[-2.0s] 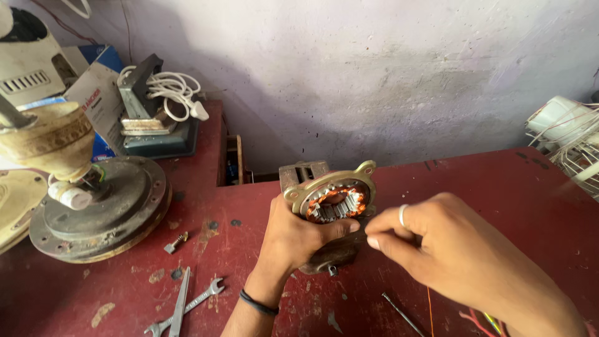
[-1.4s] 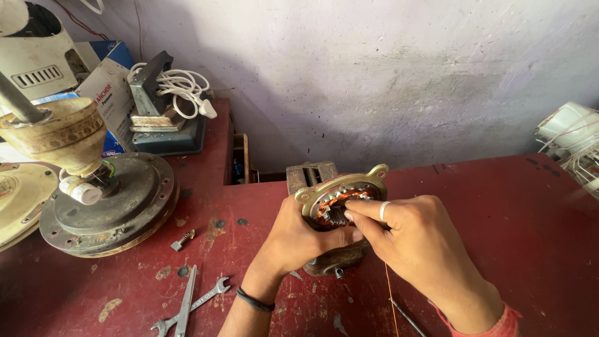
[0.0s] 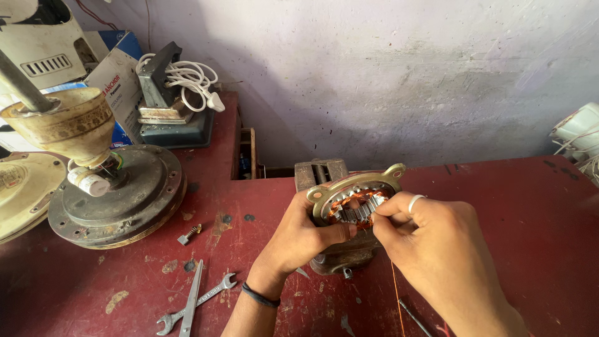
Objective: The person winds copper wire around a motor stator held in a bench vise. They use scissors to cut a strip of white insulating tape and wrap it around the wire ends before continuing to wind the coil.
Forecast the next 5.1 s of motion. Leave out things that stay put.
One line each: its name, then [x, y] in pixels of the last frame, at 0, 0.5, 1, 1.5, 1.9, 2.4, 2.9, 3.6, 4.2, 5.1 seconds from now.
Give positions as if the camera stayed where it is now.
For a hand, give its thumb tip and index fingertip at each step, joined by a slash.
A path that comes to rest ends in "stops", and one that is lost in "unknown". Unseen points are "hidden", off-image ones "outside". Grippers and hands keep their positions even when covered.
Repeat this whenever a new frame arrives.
thin copper wire strand: [395, 279] [383, 279] [379, 280] [379, 281] [386, 282] [381, 280] [389, 282] stops
left hand: [358, 232]/[357, 205] [357, 230]/[358, 201] [348, 226]/[352, 205] [347, 225]/[351, 208] [346, 223]/[350, 210] [350, 224]/[349, 206] [363, 222]/[356, 202] [353, 224]/[360, 199] [358, 218]/[358, 195] [362, 225]/[350, 203]
right hand: [378, 220]/[376, 206] [377, 239]/[372, 227] [364, 235]/[362, 224] [354, 231]/[358, 212] [368, 236]/[372, 229] [366, 226]/[361, 205] [372, 235]/[371, 226] [375, 239]/[372, 229] [372, 235]/[374, 226] [366, 231]/[373, 222]

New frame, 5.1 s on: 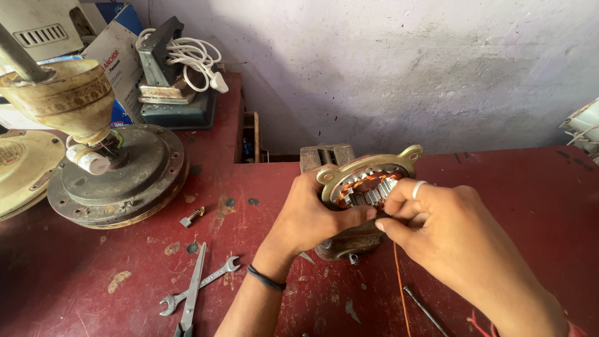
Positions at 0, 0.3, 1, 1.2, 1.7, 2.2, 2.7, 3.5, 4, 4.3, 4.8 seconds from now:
thin copper wire strand: [400, 273] [406, 273] [403, 272] [404, 272] [405, 270] [408, 271] [409, 269] [407, 268] [407, 269] [411, 268] [393, 270]
left hand: [372, 214]/[360, 191] [373, 212]/[365, 184] [372, 216]/[367, 189] [371, 212]/[356, 189] [373, 218]/[360, 191] [375, 215]/[365, 185] [375, 214]/[366, 185] [377, 216]/[373, 185] [375, 217]/[365, 190] [376, 214]/[366, 189] [370, 216]/[360, 189]
right hand: [376, 221]/[384, 211] [388, 219]/[390, 210] [383, 212]/[386, 195] [386, 213]/[387, 196] [389, 212]/[387, 198] [394, 216]/[389, 203] [402, 228]/[401, 222] [402, 230]/[401, 221] [400, 227]/[397, 218] [398, 235]/[400, 230] [382, 221]/[387, 155]

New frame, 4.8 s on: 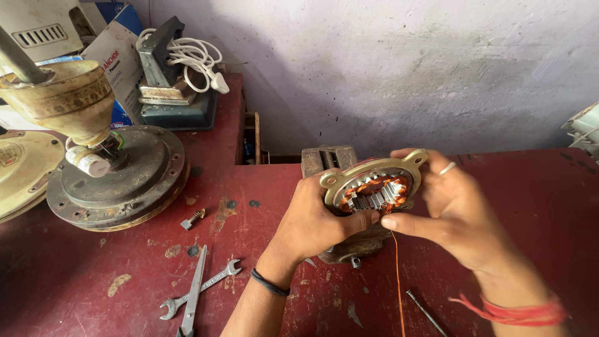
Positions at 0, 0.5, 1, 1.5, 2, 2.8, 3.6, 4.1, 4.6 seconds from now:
motor stator with copper coils: [373, 186] [376, 186] [376, 185] [375, 185] [375, 185] [376, 187] [370, 191] [371, 195] [374, 201]
thin copper wire strand: [398, 273] [395, 274] [407, 272] [407, 274] [411, 272] [413, 273] [408, 260] [404, 276] [404, 310]
left hand: [374, 219]/[364, 191] [374, 219]/[369, 191] [376, 216]/[368, 191] [373, 218]/[363, 193] [376, 216]/[369, 194] [380, 220]/[371, 189] [382, 218]/[368, 189] [382, 222]/[367, 191] [388, 244]/[381, 205]
right hand: [387, 223]/[391, 157] [384, 214]/[374, 171] [385, 212]/[376, 167] [385, 213]/[387, 163] [387, 212]/[388, 163] [391, 212]/[388, 167] [391, 213]/[389, 185] [421, 246]/[434, 209] [414, 284]/[420, 271]

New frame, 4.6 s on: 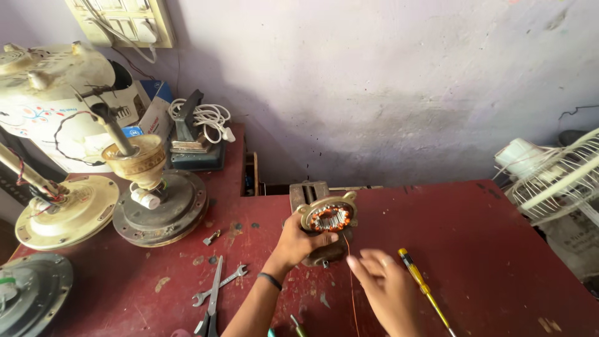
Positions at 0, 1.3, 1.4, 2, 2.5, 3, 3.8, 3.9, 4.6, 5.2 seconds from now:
thin copper wire strand: [352, 281] [356, 282] [352, 262] [345, 238] [367, 275] [348, 239] [347, 226] [346, 227] [352, 244] [363, 291]
right hand: [356, 264]/[362, 258] outside [421, 301]/[413, 292] [344, 236]/[344, 233] outside [347, 242]/[353, 232] [344, 229]/[348, 227] [344, 227]/[348, 225] [354, 245]/[355, 244] outside

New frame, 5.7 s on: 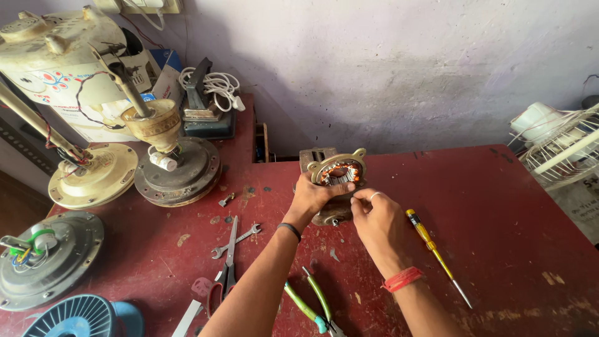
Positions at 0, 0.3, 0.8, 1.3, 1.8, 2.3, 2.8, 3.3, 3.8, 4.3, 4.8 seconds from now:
thin copper wire strand: [354, 198] [351, 203] [355, 201] [354, 207] [356, 200] [349, 184] [418, 275] [401, 279] [385, 280] [352, 189] [351, 183]
left hand: [351, 188]/[341, 176] [352, 189]/[342, 175] [354, 188]/[342, 176] [353, 190]/[342, 175] [338, 182]/[338, 175] [345, 194]/[342, 176] [345, 194]/[339, 173] [342, 197]/[337, 176] [330, 194]/[339, 174] [340, 193]/[338, 173] [344, 191]/[340, 175]
right hand: [352, 200]/[356, 196] [347, 208]/[357, 201] [354, 205]/[363, 200] [354, 220]/[356, 215] [359, 202]/[359, 196] [354, 185]/[350, 181] [353, 190]/[351, 182] [351, 180]/[352, 176] [343, 180]/[347, 177] [353, 193]/[355, 190] [351, 184]/[355, 183]

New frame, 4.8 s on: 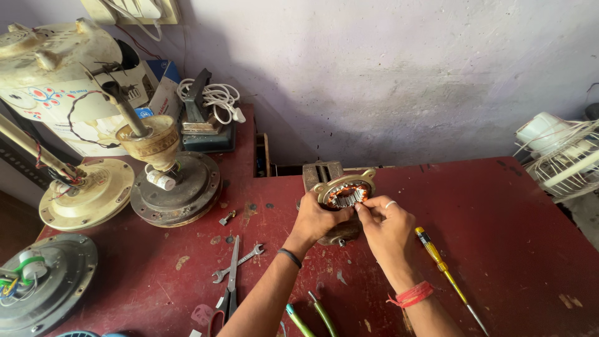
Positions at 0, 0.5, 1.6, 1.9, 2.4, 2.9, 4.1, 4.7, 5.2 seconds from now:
thin copper wire strand: [359, 203] [397, 275] [392, 253] [386, 256] [385, 253] [385, 251] [389, 255] [375, 229] [371, 232]
right hand: [360, 205]/[364, 204] [368, 211]/[376, 200] [361, 205]/[366, 180] [359, 205]/[365, 183] [360, 204]/[365, 174] [359, 206]/[354, 174] [361, 206]/[370, 189] [386, 239]/[386, 242] [383, 246]/[398, 214]

